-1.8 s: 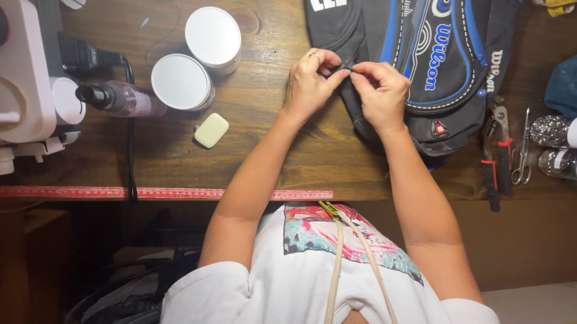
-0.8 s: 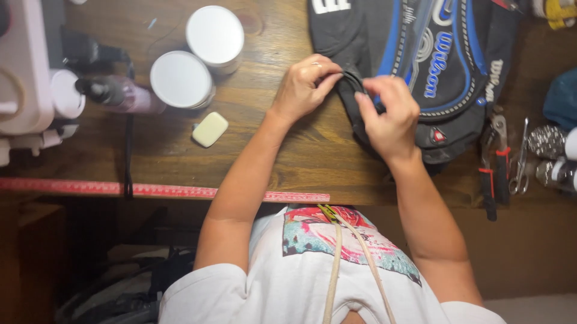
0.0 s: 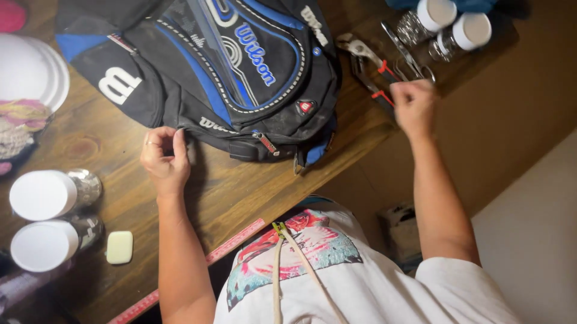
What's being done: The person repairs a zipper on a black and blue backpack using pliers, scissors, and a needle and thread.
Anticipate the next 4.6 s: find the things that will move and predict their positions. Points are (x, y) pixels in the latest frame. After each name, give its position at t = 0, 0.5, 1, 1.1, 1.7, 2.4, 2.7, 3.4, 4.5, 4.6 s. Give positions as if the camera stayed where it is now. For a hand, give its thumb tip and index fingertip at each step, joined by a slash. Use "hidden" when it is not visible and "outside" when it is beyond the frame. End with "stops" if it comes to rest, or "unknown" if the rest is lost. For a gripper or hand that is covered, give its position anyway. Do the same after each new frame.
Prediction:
black and blue Wilson backpack: (225, 56) (224, 72) (215, 83) (213, 84) (209, 86) (214, 81) (213, 81) (218, 83) (214, 80) (214, 81)
silver metal scissors: (408, 57) (406, 51) (234, 204) (219, 202) (212, 181) (189, 165) (199, 163) (395, 120) (394, 80) (394, 80)
left hand: (177, 130)/(175, 134) (174, 138)/(173, 137) (168, 141)/(169, 141) (167, 142)/(169, 143) (164, 144)/(165, 148) (172, 141)/(172, 142) (171, 141)/(172, 143) (169, 148)/(159, 139) (182, 137)/(175, 134) (184, 135)/(178, 135)
right hand: (391, 86)/(395, 89) (409, 73)/(425, 50) (265, 224)/(246, 216) (243, 224)/(225, 208) (223, 201)/(226, 199) (194, 171)/(200, 180) (200, 181)/(212, 182) (382, 148)/(388, 136) (192, 130)/(186, 133) (193, 128)/(186, 131)

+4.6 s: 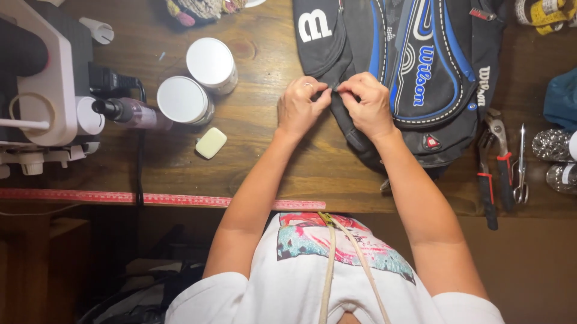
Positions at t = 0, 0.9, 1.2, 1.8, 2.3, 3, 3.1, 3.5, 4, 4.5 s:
left hand: (331, 91)/(326, 87) (332, 90)/(327, 92) (330, 93)/(327, 92) (333, 88)/(327, 93) (325, 66)/(300, 69) (340, 74)/(346, 102) (337, 73)/(343, 101) (341, 82)/(341, 95) (342, 83)/(315, 95) (342, 85)/(314, 92)
right hand: (343, 90)/(338, 89) (345, 99)/(340, 90) (342, 100)/(335, 91) (336, 90)/(348, 91) (351, 83)/(361, 84) (350, 80)/(363, 84) (347, 82)/(359, 85) (350, 90)/(356, 87) (348, 79)/(356, 84) (339, 71)/(355, 82)

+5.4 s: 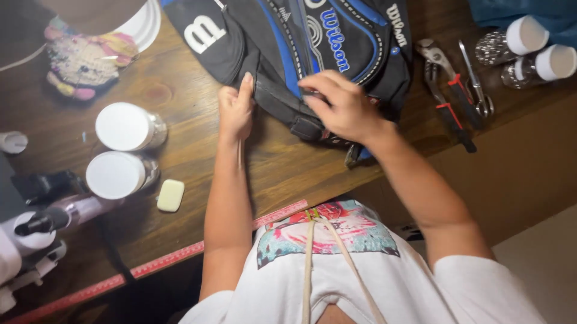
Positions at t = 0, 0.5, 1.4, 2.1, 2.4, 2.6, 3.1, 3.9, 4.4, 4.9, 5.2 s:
black and blue Wilson backpack: (311, 45) (310, 54) (285, 50) (291, 38) (282, 49) (288, 47) (299, 43) (293, 49) (297, 45) (294, 40) (294, 40)
left hand: (248, 76)/(250, 102) (279, 130)/(275, 149) (332, 157)/(327, 155) (237, 83)/(256, 76) (234, 85)/(254, 90) (241, 86)/(258, 85) (259, 81)/(266, 82) (276, 104)/(266, 93) (268, 94)/(269, 96) (263, 86)/(270, 95) (268, 85)/(254, 114)
right hand: (306, 97)/(299, 86) (320, 134)/(328, 128) (264, 100)/(266, 94) (265, 100)/(261, 100) (255, 113)/(250, 107) (254, 124)/(255, 102) (271, 102)/(266, 92) (284, 106)/(282, 102) (267, 100)/(272, 93) (313, 126)/(322, 123) (380, 137)/(367, 137)

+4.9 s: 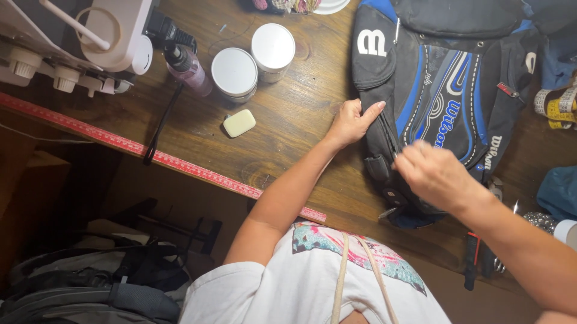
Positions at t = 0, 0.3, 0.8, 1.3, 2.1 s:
black and blue Wilson backpack: (436, 95) (436, 95) (435, 97) (434, 101) (429, 84)
left hand: (375, 106)/(370, 117) (386, 109)/(355, 119) (373, 126)/(363, 128) (369, 130)/(364, 136) (376, 130)/(354, 125)
right hand: (397, 163)/(405, 166) (434, 212)/(424, 205) outside (290, 5)/(294, 3) outside/(249, 2)

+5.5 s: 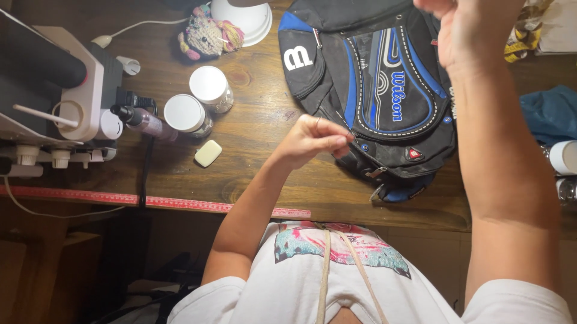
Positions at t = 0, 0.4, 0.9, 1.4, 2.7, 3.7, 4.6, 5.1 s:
sewing needle with dark thread: (383, 76) (320, 147) (368, 137) (356, 89) (361, 108) (388, 117) (333, 114) (330, 114)
left hand: (344, 143)/(348, 139) (265, 106)/(269, 103) (291, 137)/(297, 133) (297, 159)/(296, 156) (301, 154)/(290, 152) (314, 158)/(313, 157) (313, 94)/(314, 111) (317, 90)/(318, 107)
right hand: outside (327, 138)/(328, 137) (390, 128)/(390, 125) (376, 70)/(384, 66) (384, 86)/(392, 80) (396, 115)/(400, 114) (338, 114)/(341, 117) (335, 116)/(335, 117)

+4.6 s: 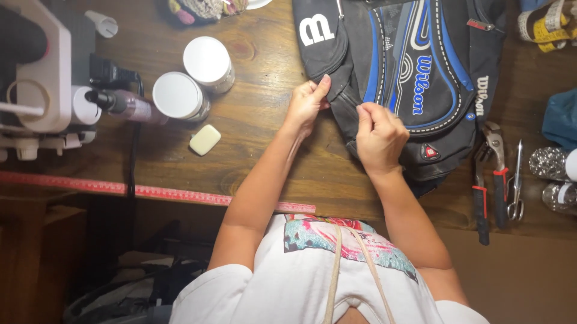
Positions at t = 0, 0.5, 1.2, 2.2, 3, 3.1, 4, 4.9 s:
sewing needle with dark thread: (354, 104) (349, 103) (343, 103) (342, 102) (344, 99) (343, 100) (344, 97) (341, 78)
left hand: (329, 74)/(327, 93) (336, 71)/(334, 91) (341, 77)/(339, 93) (341, 82)/(349, 93) (341, 81)/(348, 92) (340, 79)/(348, 89) (340, 78)/(350, 86) (337, 77)/(335, 90)
right hand: (360, 105)/(362, 108) (355, 105)/(355, 107) (347, 105)/(348, 107) (346, 105)/(347, 107) (346, 102)/(348, 103) (345, 104)/(348, 106) (346, 102)/(347, 104) (334, 85)/(352, 70)

